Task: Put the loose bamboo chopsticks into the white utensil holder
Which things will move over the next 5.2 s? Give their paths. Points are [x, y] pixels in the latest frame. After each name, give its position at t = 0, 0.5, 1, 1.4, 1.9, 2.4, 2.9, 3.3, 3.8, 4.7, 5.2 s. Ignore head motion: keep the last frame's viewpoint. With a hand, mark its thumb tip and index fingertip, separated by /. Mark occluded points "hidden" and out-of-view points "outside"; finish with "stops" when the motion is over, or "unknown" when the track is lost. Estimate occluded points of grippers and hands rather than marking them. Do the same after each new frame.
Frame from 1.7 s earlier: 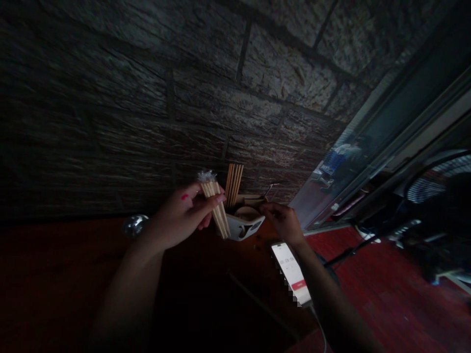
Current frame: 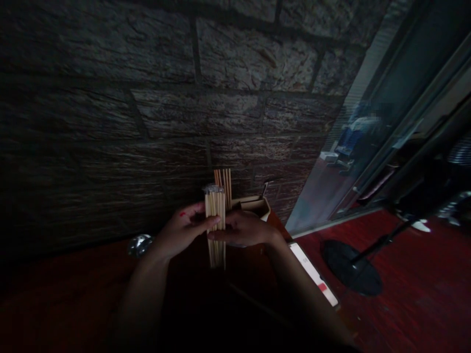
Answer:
bundle of wrapped bamboo chopsticks: [216, 227] [210, 225] [216, 233] [216, 234] [213, 235] [213, 234] [213, 235] [213, 234] [213, 234] [208, 236] [210, 237]
wrapped pair of bamboo chopsticks: hidden [229, 222] [268, 179] [247, 196] [241, 199] [241, 199] [243, 199] [241, 199] [241, 199] [239, 196] [237, 194]
left hand: [220, 217]/[222, 210] [217, 217]/[213, 219] [225, 227]/[224, 229] [226, 229]/[225, 230] [222, 229]/[221, 231] [222, 228]/[220, 230] [222, 228]/[220, 230] [221, 228]/[220, 230] [222, 228]/[220, 230] [217, 230]/[218, 231] [219, 233]/[218, 235]
right hand: [213, 237]/[208, 237] [222, 223]/[222, 229] [261, 180]/[259, 180] [245, 197]/[244, 201] [246, 199]/[243, 200] [246, 198]/[243, 200] [245, 197]/[243, 200] [244, 201]/[242, 201] [247, 204]/[243, 198] [228, 199]/[226, 188] [224, 202]/[221, 192]

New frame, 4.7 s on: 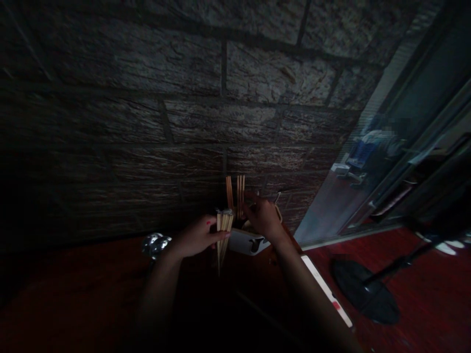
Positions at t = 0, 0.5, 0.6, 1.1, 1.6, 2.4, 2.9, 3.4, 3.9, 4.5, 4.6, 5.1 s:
wrapped pair of bamboo chopsticks: hidden hidden hidden hidden hidden [241, 241] [283, 203] [285, 197] [264, 205] stops
left hand: [232, 234]/[231, 235] [233, 238]/[231, 239] [233, 237]/[232, 239] [233, 237]/[231, 238] [237, 234]/[237, 233] [240, 240]/[242, 234] [239, 236]/[241, 233] stops
right hand: [242, 205]/[240, 194] [239, 207]/[235, 197] [238, 208]/[235, 199] [237, 209]/[234, 201] [235, 222]/[229, 213] [240, 228]/[236, 230] [304, 185]/[297, 183] [295, 184]/[293, 180] [264, 200]/[263, 205] [263, 205]/[262, 207] stops

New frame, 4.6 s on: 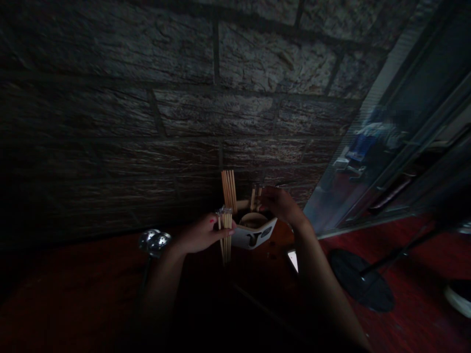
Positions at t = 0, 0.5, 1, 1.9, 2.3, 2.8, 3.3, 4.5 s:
wrapped pair of bamboo chopsticks: hidden hidden hidden hidden hidden [237, 240] [278, 195] [261, 200]
right hand: [260, 199]/[259, 201] [257, 199]/[258, 200] [258, 203]/[253, 198] [242, 226]/[238, 227] [235, 225]/[233, 227] [240, 221]/[233, 223] [300, 177]/[293, 174] [265, 199]/[261, 202]

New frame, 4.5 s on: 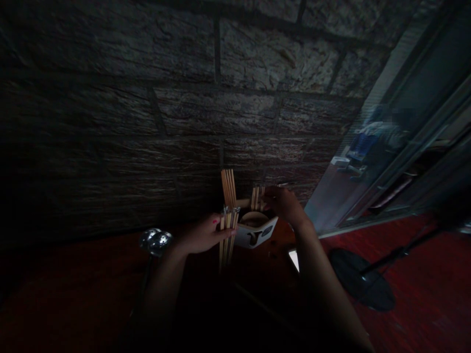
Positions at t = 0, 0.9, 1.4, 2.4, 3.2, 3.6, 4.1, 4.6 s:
right hand: [266, 198]/[262, 201] [262, 199]/[260, 199] [263, 202]/[259, 201] [260, 201]/[260, 203] [255, 204]/[253, 198] [253, 202]/[253, 199] [254, 203]/[253, 201] [257, 204]/[255, 203]

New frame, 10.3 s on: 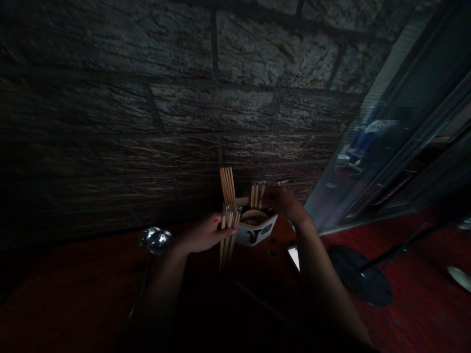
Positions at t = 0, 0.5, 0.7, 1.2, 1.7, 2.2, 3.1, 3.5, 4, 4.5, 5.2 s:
right hand: [263, 200]/[260, 202] [262, 201]/[258, 203] [263, 202]/[259, 203] [265, 199]/[262, 203] [264, 202]/[258, 202] [266, 203]/[262, 203] [242, 223]/[237, 224] [240, 223]/[236, 223] [262, 198]/[264, 204] stops

